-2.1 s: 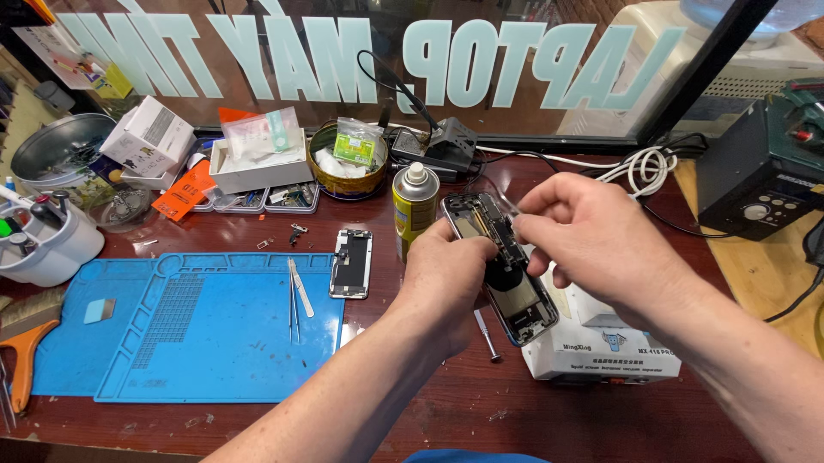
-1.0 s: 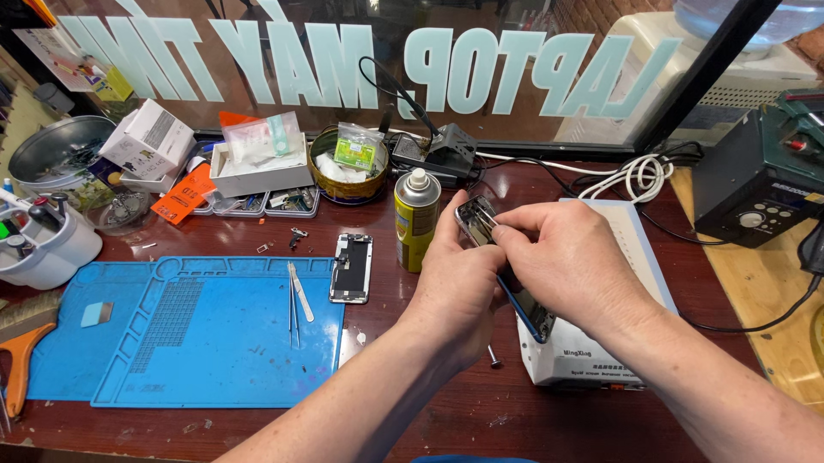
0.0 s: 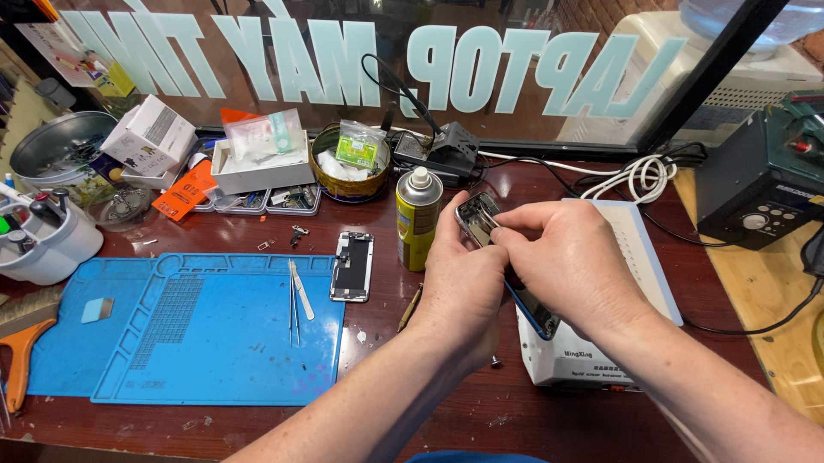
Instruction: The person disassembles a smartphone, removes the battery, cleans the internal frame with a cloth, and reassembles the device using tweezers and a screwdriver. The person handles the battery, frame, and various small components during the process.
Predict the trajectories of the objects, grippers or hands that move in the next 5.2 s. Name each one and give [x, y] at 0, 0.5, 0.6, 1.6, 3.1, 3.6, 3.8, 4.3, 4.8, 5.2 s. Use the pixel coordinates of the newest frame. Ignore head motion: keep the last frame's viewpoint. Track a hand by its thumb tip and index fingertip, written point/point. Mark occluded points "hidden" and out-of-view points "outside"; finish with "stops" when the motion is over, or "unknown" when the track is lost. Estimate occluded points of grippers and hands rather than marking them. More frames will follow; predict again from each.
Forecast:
opened smartphone frame: [510, 268] [495, 255] [498, 256] [496, 273] [348, 323] [370, 320] [377, 322] [440, 312] [458, 306] [459, 305]
curved metal tweezers: [489, 220] [530, 179] [532, 181] [541, 212] [413, 354] [413, 354] [413, 354] hidden hidden hidden
flat metal pry tool: hidden [444, 357] [444, 357] [444, 357] [460, 339] [473, 298] [454, 308] [540, 205] [540, 215] [537, 227]
left hand: [513, 251]/[476, 192] [480, 233]/[479, 199] [475, 229]/[474, 207] [524, 223]/[514, 226] [358, 270]/[357, 280] [388, 269]/[384, 276] [392, 267]/[389, 277] [461, 258]/[457, 265] [483, 255]/[476, 259] [487, 256]/[478, 259]
right hand: [500, 236]/[493, 222] [550, 193]/[529, 179] [549, 191]/[528, 176] [544, 221]/[535, 204] [462, 331]/[472, 312] [468, 324]/[464, 316] [466, 305]/[458, 298] [516, 212]/[495, 212] [509, 229]/[495, 229] [505, 243]/[492, 235]

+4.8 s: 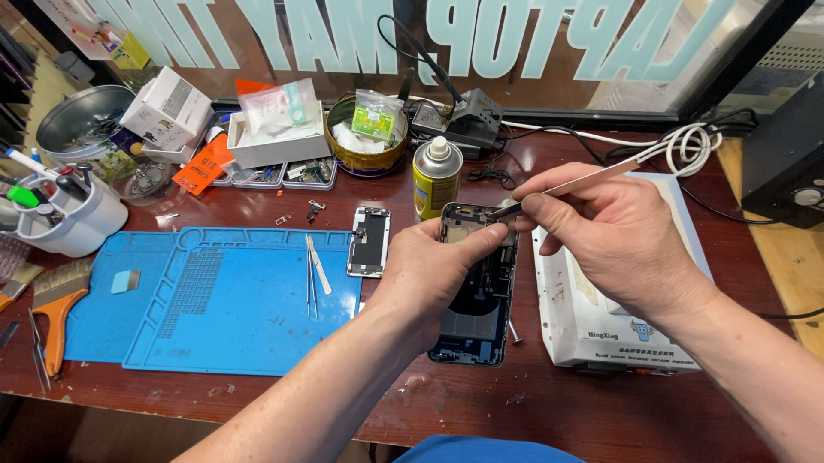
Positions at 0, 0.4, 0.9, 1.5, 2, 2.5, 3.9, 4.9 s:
opened smartphone frame: [475, 284] [476, 284] [475, 279] [474, 279] [487, 277] [481, 275] [483, 285] [352, 289]
flat metal pry tool: [566, 188] [564, 201] [569, 225] [574, 202] [583, 235] [588, 206] [589, 232] [472, 313]
left hand: [503, 231]/[495, 236] [507, 233]/[497, 236] [502, 237]/[495, 229] [506, 238]/[497, 234] [513, 229]/[508, 225] [513, 236]/[509, 230] [516, 250]/[509, 245] [319, 246]/[335, 245]
right hand: [531, 203]/[516, 204] [527, 218]/[513, 210] [528, 233]/[517, 212] [534, 220]/[526, 208] [539, 240]/[535, 212] [548, 223]/[540, 206] [548, 238]/[541, 220] [438, 308]/[449, 294]

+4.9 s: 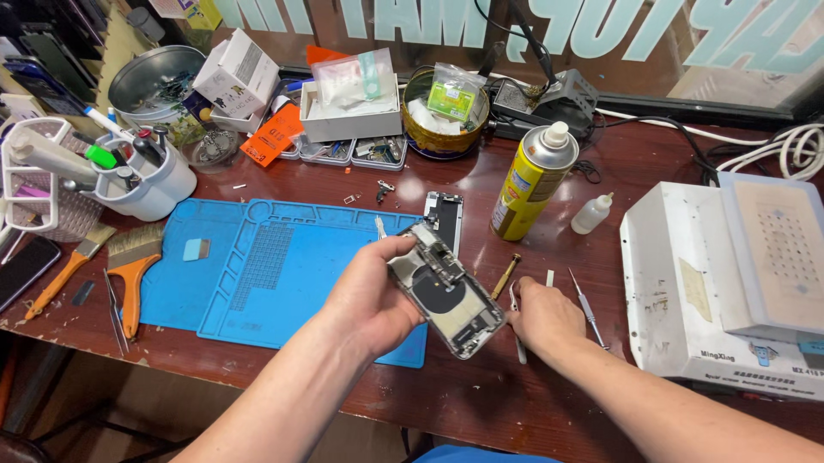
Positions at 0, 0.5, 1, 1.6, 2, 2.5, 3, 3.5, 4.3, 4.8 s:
opened smartphone frame: [444, 288] [594, 277] [740, 279] [778, 293] [781, 285] [789, 289] [792, 290] [788, 288] stops
curved metal tweezers: [518, 322] [681, 290] outside outside outside outside outside outside outside outside
left hand: [412, 240]/[427, 240] [544, 205]/[583, 216] [724, 259]/[741, 250] [803, 324]/[764, 269] outside/[781, 305] outside/[775, 272] outside/[773, 270] outside/[808, 272] outside/[772, 270] outside/[769, 275]
right hand: [512, 309]/[523, 295] [670, 278]/[654, 273] outside outside outside outside outside outside outside outside

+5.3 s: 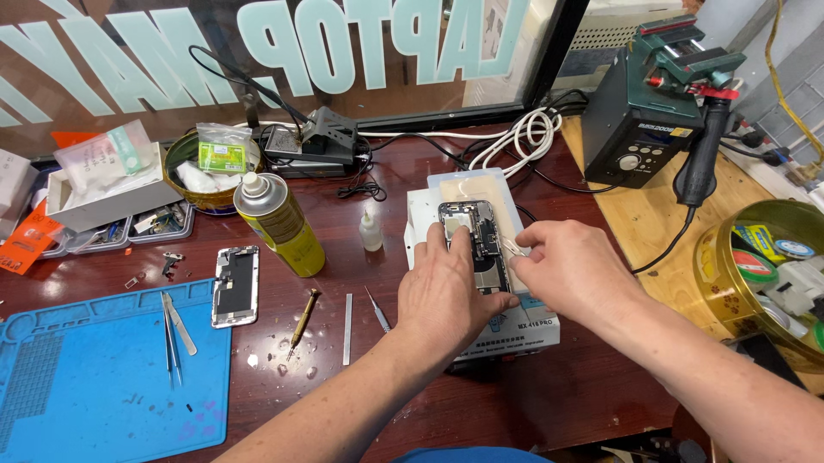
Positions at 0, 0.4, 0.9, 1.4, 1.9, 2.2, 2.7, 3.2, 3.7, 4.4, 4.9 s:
curved metal tweezers: [516, 251] [539, 229] [478, 245] [506, 290] [501, 301] [509, 276] [582, 236] [555, 242] [519, 246] [526, 290] [506, 312]
flat metal pry tool: [348, 329] [348, 329] [347, 313] [352, 314] [342, 314] [353, 276] [540, 243] [531, 237] [510, 240] [492, 273] [481, 270]
left hand: [514, 309]/[462, 244] [429, 281]/[412, 277] [335, 343]/[335, 335] [343, 340]/[332, 329] [330, 340]/[327, 334] [349, 305]/[342, 296] [495, 266]/[489, 257] [506, 312]/[446, 233] [506, 313]/[449, 243] [502, 311]/[448, 239] [501, 311]/[442, 231]
right hand: [513, 259]/[518, 244] [540, 246]/[541, 238] [443, 265]/[446, 269] [473, 301]/[474, 311] [467, 308]/[469, 323] [468, 282]/[468, 294] [537, 246]/[532, 260] [529, 237]/[522, 232] [508, 246]/[509, 236] [505, 287]/[495, 262] [503, 302]/[487, 273]

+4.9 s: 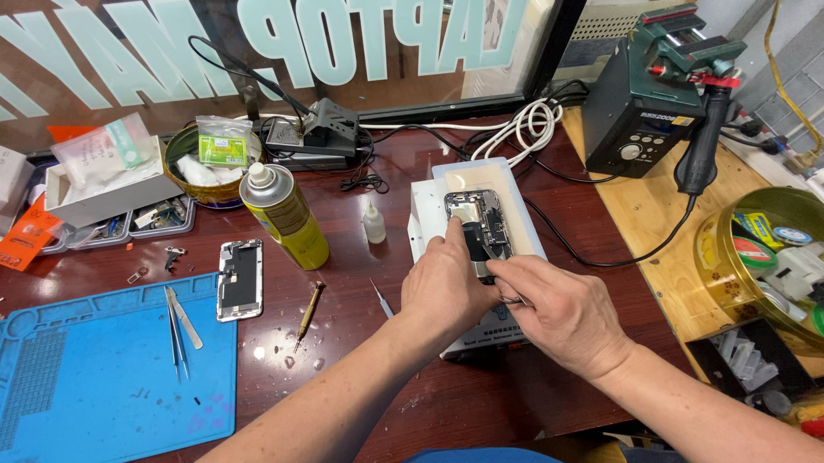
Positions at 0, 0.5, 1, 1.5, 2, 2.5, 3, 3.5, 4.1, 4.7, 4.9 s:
curved metal tweezers: [514, 300] [517, 297] [614, 260] [566, 269] [553, 262] [549, 267] [531, 275] [526, 296] [532, 287] [548, 284] [546, 287]
flat metal pry tool: [491, 257] [490, 250] [534, 248] [518, 277] [512, 271] [507, 265] [500, 269] [500, 267] [508, 263] [509, 269] [509, 270]
left hand: [508, 299]/[447, 221] [512, 301]/[450, 224] [498, 251]/[492, 252] [491, 261]/[460, 244] [509, 302]/[441, 227] [508, 301]/[433, 220] stops
right hand: [510, 290]/[494, 262] [517, 287]/[491, 255] [567, 254]/[547, 242] [528, 282]/[520, 285] [520, 273]/[517, 279] [521, 273]/[521, 278] [516, 283]/[519, 273] [511, 298]/[530, 297] [520, 291]/[531, 297] stops

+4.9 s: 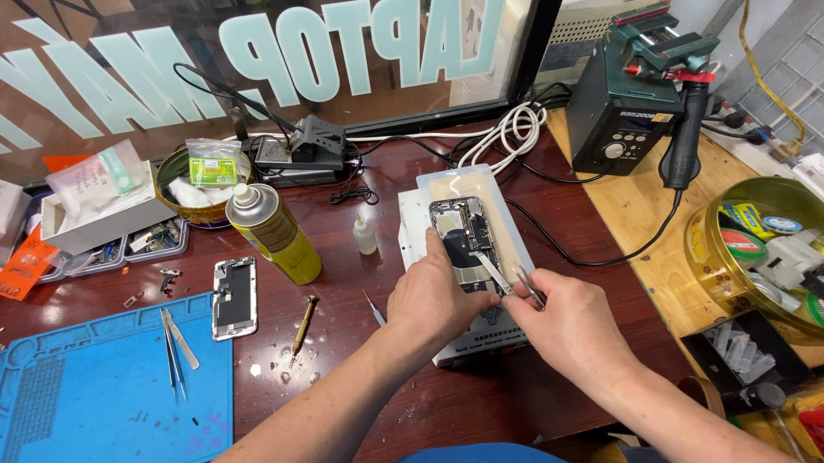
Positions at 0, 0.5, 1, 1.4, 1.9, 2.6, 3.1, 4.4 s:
curved metal tweezers: [533, 289] [529, 294] [551, 265] [541, 257] [519, 254] [515, 259] [514, 262] [528, 279]
flat metal pry tool: [496, 274] [497, 275] [513, 256] [510, 261] [502, 259] stops
left hand: [495, 305]/[422, 230] [497, 304]/[420, 229] [474, 254]/[458, 245] [476, 254]/[482, 257] [468, 240]/[475, 249] [464, 238]/[468, 246] [466, 242]/[457, 237] [444, 262]/[429, 240]
right hand: [506, 298]/[524, 302] [507, 300]/[521, 303] [530, 280]/[541, 282] [517, 275]/[533, 277] [517, 275]/[528, 279] [517, 266]/[527, 270] [515, 266]/[524, 272] [495, 268]/[494, 249]

